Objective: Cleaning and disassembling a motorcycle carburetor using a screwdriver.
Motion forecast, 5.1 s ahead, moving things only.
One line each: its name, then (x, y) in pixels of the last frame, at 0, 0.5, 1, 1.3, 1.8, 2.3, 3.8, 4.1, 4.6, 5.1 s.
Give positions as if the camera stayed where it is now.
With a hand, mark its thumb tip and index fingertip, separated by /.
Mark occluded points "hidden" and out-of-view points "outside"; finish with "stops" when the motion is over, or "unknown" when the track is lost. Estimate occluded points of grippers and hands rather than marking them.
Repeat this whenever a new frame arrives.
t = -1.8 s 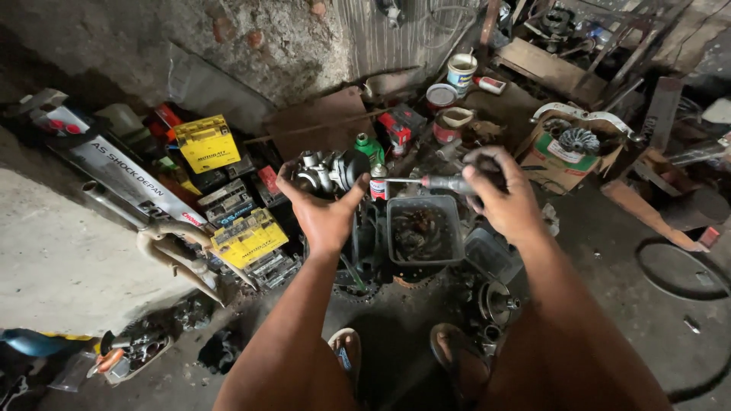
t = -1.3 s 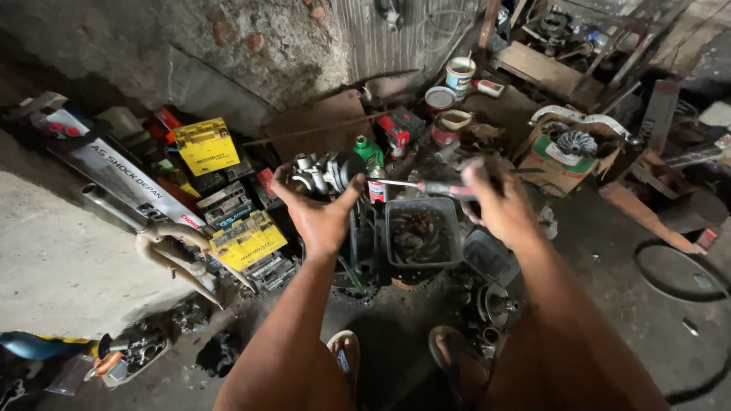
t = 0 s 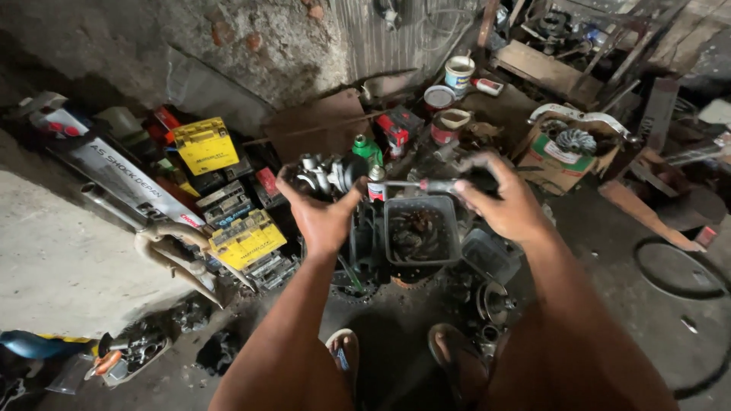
silver carburetor body: (318, 177) (318, 176) (320, 176) (325, 175) (327, 174) (329, 174) (328, 175) (328, 176) (335, 177) (349, 188)
black and red screwdriver: (441, 185) (439, 188) (439, 189) (442, 186) (442, 185) (446, 185) (446, 183) (449, 180) (461, 162) (416, 185)
round black carburetor cap: (352, 174) (351, 172) (354, 172) (359, 170) (359, 172) (362, 173) (359, 172) (358, 172) (361, 172) (372, 179)
left hand: (369, 181)/(290, 164) (364, 181)/(296, 160) (366, 184)/(300, 159) (371, 182)/(310, 160) (367, 179)/(305, 159) (372, 179)/(311, 160) (361, 178)/(309, 164) (359, 173)/(311, 166) (365, 169)/(329, 173) (369, 190)/(335, 195)
right hand: (460, 186)/(461, 172) (449, 199)/(450, 177) (454, 196)/(450, 181) (445, 187)/(461, 155) (463, 178)/(472, 165) (464, 174)/(479, 152) (471, 170)/(481, 159) (478, 166)/(489, 155) (450, 197)/(465, 161) (383, 192)/(399, 184)

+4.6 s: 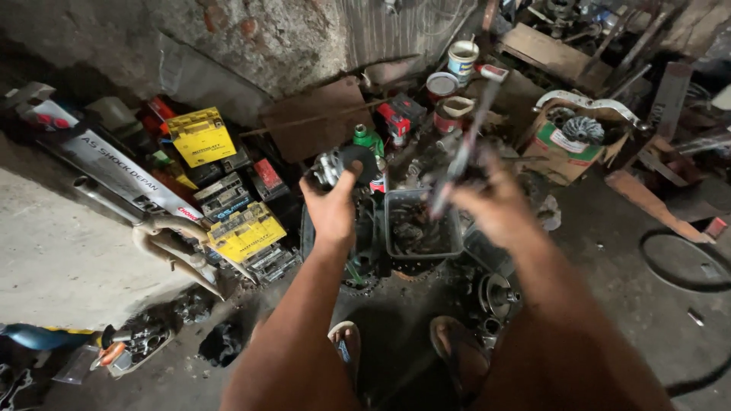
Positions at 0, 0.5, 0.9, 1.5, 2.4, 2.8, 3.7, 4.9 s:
silver carburetor body: (332, 170) (347, 181) stops
black and red screwdriver: (463, 154) (416, 178) (410, 183) (412, 185) (411, 192) (413, 186) stops
round black carburetor cap: (359, 164) (371, 171) stops
left hand: (363, 162)/(326, 166) (368, 183)/(333, 188) (367, 180)/(333, 186) (372, 173)/(335, 182) stops
right hand: (452, 190)/(467, 152) (382, 185)/(399, 177) (394, 193)/(398, 188) (392, 192)/(401, 183) (394, 189)/(395, 181) (392, 194)/(397, 182) (395, 192)/(402, 187) (392, 194)/(402, 188)

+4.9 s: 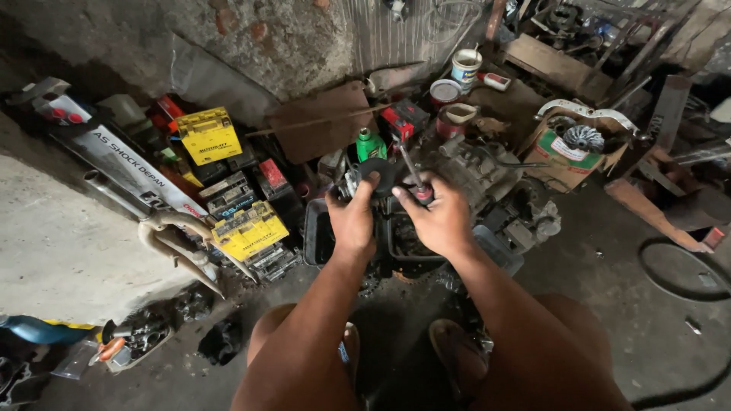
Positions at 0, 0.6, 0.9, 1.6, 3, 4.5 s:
silver carburetor body: (355, 184) (353, 182) (352, 182) (355, 182) (356, 184) (388, 188)
black and red screwdriver: (419, 186) (416, 190) (417, 190) (416, 185) (421, 185) (431, 166)
round black carburetor cap: (376, 176) (375, 174) (374, 175) (377, 173) (368, 173) (408, 157)
left hand: (376, 173)/(342, 182) (373, 173)/(335, 185) (376, 168)/(339, 181) (375, 169)/(342, 179) (362, 170)/(336, 183) (376, 167)/(371, 178)
right hand: (397, 193)/(406, 188) (393, 196)/(402, 181) (395, 195)/(397, 184) (395, 190)/(397, 181) (413, 196)/(427, 211) (404, 165)/(411, 145)

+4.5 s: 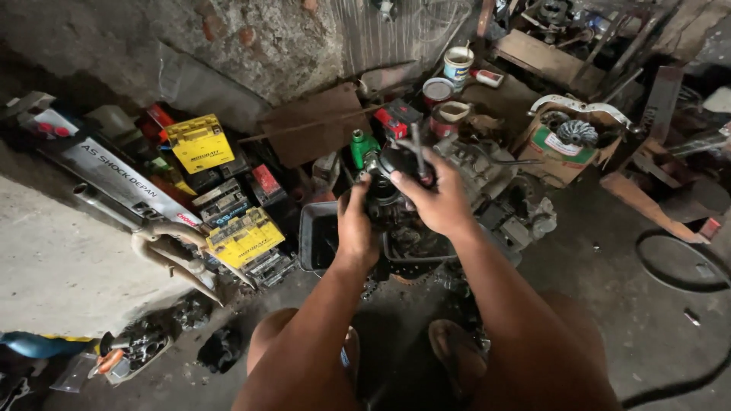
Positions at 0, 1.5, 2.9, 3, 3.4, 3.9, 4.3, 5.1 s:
silver carburetor body: (380, 192) (361, 193) (357, 189) (358, 189) (367, 191) (372, 191) (362, 187) (360, 190)
black and red screwdriver: (423, 169) (442, 175) (414, 200) (418, 192) (403, 178) (401, 185) (455, 153) (427, 208)
rubber diaphragm with slide piston: (383, 187) (361, 185) (356, 182) (357, 180) (369, 181) (377, 181) (403, 163) hidden
left hand: (367, 172)/(363, 182) (349, 178)/(323, 198) (330, 180)/(324, 192) (329, 182)/(325, 194) (340, 182)/(339, 193) (351, 185)/(342, 191) (337, 178)/(324, 191) (332, 179)/(321, 196)
right hand: (395, 169)/(402, 149) (411, 182)/(424, 188) (404, 211)/(419, 218) (402, 197)/(419, 213) (385, 191)/(384, 173) (396, 206)/(393, 201) (423, 161)/(420, 160) (424, 219)/(436, 218)

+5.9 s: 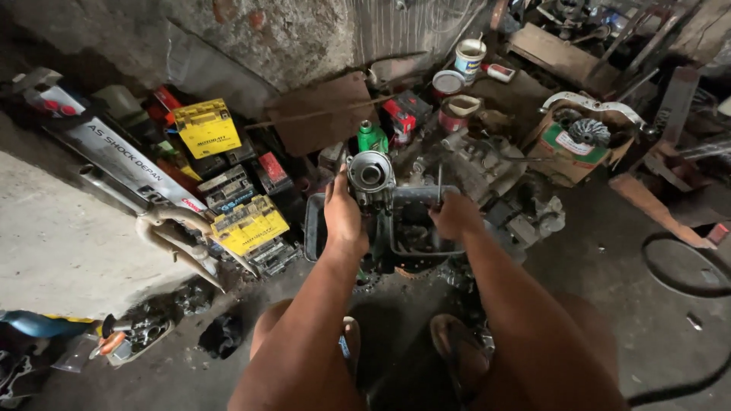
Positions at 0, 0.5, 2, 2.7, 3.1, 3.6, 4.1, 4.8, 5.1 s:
silver carburetor body: (370, 179) (370, 174) (371, 159) (396, 158) (394, 155) (344, 158) stops
left hand: (342, 179)/(340, 181) (342, 177)/(344, 185) (321, 176)/(327, 173) (369, 186)/(370, 181) (376, 191)/(353, 167) (351, 162)/(318, 148) (313, 168)/(317, 152) (310, 167)/(319, 159) (307, 167)/(322, 162)
right hand: (433, 210)/(443, 203) (427, 202)/(442, 198) (394, 128)/(384, 136) (432, 127)/(391, 123) (427, 128)/(391, 124) (393, 126)/(388, 136) (365, 157)/(361, 133) (364, 162)/(366, 143) (379, 154)/(371, 144)

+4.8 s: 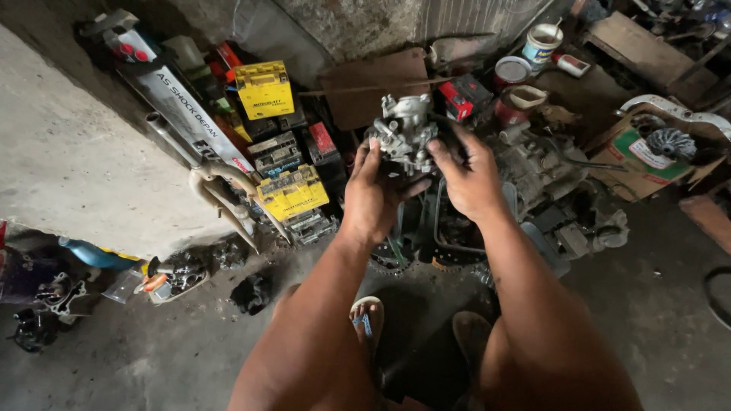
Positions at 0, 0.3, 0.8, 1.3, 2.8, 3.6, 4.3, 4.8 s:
silver carburetor body: (405, 134) (410, 133) (408, 134) (402, 132) (398, 128) (391, 131) (408, 144) (397, 141)
left hand: (371, 143)/(380, 136) (368, 142)/(384, 139) (367, 138)/(377, 117) (435, 182)/(368, 115) (377, 139)/(410, 143) (384, 136)/(395, 143) (377, 147)/(379, 138) (424, 158)/(380, 145)
right hand: (429, 145)/(434, 124) (446, 139)/(439, 126) (442, 148)/(443, 119) (420, 152)/(436, 113) (461, 142)/(457, 125) (424, 166)/(433, 126) (398, 165)/(428, 132) (420, 150)/(414, 146)

